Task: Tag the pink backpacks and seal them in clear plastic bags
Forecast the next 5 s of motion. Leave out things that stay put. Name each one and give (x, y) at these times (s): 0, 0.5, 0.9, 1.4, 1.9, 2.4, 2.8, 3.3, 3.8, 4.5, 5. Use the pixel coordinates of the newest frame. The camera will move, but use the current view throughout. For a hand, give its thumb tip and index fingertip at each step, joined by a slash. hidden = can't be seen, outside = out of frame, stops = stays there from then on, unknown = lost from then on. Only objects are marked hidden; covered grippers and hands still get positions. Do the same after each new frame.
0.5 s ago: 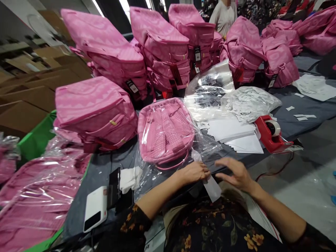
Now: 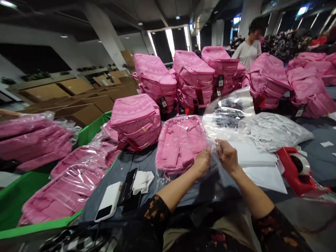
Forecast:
clear plastic bag: (183, 152) (188, 157) (187, 159) (185, 161) (185, 160) (184, 163) (187, 160) (191, 159) (184, 158) (187, 153) (185, 154)
left hand: (212, 153)/(213, 149) (226, 173)/(226, 166) (158, 196)/(156, 189) (143, 203)/(144, 193) (144, 205)/(146, 200) (142, 232)/(143, 225) (147, 205)/(150, 211) (143, 208)/(145, 203) (140, 200)/(147, 199) (193, 182)/(187, 174) (184, 174)/(183, 176)
right hand: (218, 144)/(214, 142) (236, 172)/(235, 171) (235, 184)/(242, 190) (237, 182)/(247, 184) (235, 179)/(244, 180) (248, 196)/(250, 192) (229, 178)/(236, 182) unknown

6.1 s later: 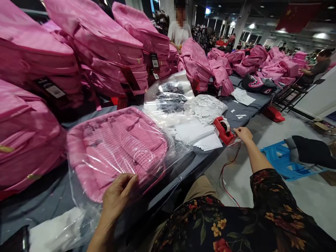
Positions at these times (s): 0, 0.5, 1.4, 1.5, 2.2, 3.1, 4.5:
left hand: (138, 176)/(135, 181) (139, 175)/(134, 181) (136, 172)/(135, 179) (136, 173)/(135, 179) (105, 192)/(107, 196) (112, 192)/(106, 201) (109, 188)/(114, 186)
right hand: (232, 129)/(234, 133) (238, 137)/(241, 140) (154, 153)/(156, 145) (154, 154)/(158, 147) (155, 168)/(159, 159) (231, 131)/(234, 135) (123, 192)/(124, 182)

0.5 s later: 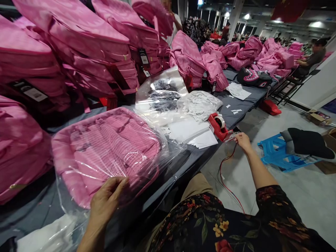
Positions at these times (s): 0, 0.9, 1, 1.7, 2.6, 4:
left hand: (127, 179)/(124, 184) (125, 176)/(124, 183) (126, 176)/(124, 182) (92, 199)/(95, 202) (98, 198)/(93, 208) (97, 193)/(103, 191)
right hand: (232, 132)/(235, 135) (144, 154)/(145, 146) (143, 155)/(148, 148) (144, 170)/(149, 160) (225, 126)/(228, 130) (112, 197)/(113, 186)

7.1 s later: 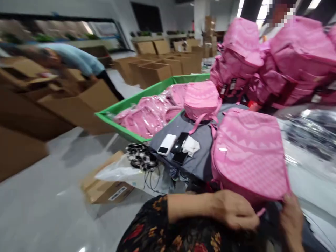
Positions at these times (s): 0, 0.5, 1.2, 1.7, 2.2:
pink patterned backpack: (250, 154) (252, 158) (263, 157) (253, 153) (252, 153)
left hand: (254, 223)/(251, 217) (224, 153)/(222, 152) (233, 170)/(237, 164) (229, 142)/(225, 143) (225, 146)/(223, 147)
right hand: (288, 202)/(278, 192) (271, 202)/(278, 201) (252, 178)/(252, 173) (287, 172)/(285, 169) (288, 169)/(284, 166)

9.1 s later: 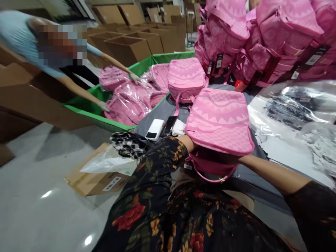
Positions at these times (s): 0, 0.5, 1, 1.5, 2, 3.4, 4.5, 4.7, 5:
pink patterned backpack: hidden (223, 127) (222, 128) (220, 133) (222, 134) (228, 137) (229, 121) (232, 119) (238, 117)

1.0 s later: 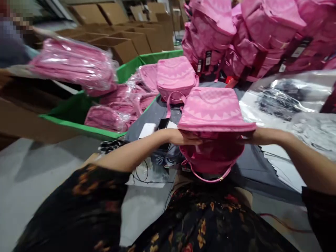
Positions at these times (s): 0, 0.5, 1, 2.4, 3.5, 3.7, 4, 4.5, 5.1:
pink patterned backpack: (214, 126) (213, 131) (215, 132) (221, 135) (220, 118) (223, 116) (229, 114) (222, 120) (219, 124)
left hand: (192, 121)/(191, 124) (185, 125)/(184, 124) (184, 126)/(183, 130) (222, 165)/(230, 161) (250, 154)/(238, 161) (259, 153)/(244, 156) (258, 147)/(243, 153) (245, 170)/(239, 168) (238, 175)/(236, 177)

